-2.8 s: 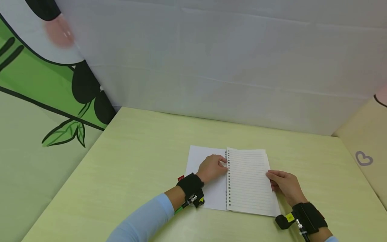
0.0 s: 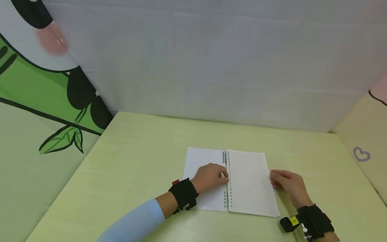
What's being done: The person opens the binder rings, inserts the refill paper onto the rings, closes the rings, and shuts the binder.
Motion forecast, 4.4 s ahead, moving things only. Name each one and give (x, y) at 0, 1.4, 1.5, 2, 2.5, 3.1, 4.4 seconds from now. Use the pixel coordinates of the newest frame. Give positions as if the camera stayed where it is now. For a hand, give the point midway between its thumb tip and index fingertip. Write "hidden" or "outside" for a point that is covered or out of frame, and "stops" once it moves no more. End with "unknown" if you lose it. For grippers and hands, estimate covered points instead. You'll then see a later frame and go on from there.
left hand: (222, 178) (226, 196) (225, 196) (225, 195) (216, 165) (217, 149) (220, 150)
right hand: (264, 170) (228, 198) (229, 198) (229, 199) (232, 171) (225, 152) (223, 152)

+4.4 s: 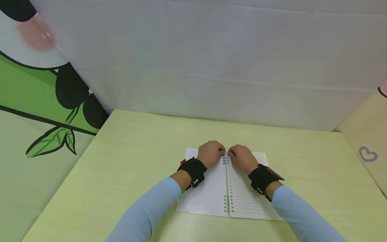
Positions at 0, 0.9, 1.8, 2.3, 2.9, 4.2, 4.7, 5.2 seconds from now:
left hand: (219, 151) (220, 152) (220, 150) (221, 158) (219, 162) (220, 196) stops
right hand: (223, 153) (223, 153) (226, 153) (225, 160) (224, 164) (225, 199) stops

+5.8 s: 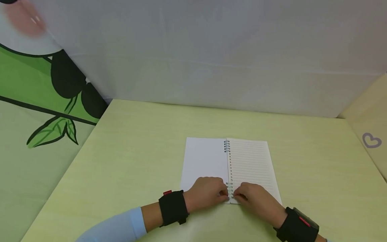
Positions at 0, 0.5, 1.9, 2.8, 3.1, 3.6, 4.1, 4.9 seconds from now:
ring binder with pale blue and white cover: (209, 170) (209, 171) (209, 167) (217, 159) (229, 160) (239, 154) (254, 158) (258, 163)
left hand: (221, 198) (221, 197) (215, 192) (199, 159) (219, 155) (230, 159) (232, 165) (232, 169)

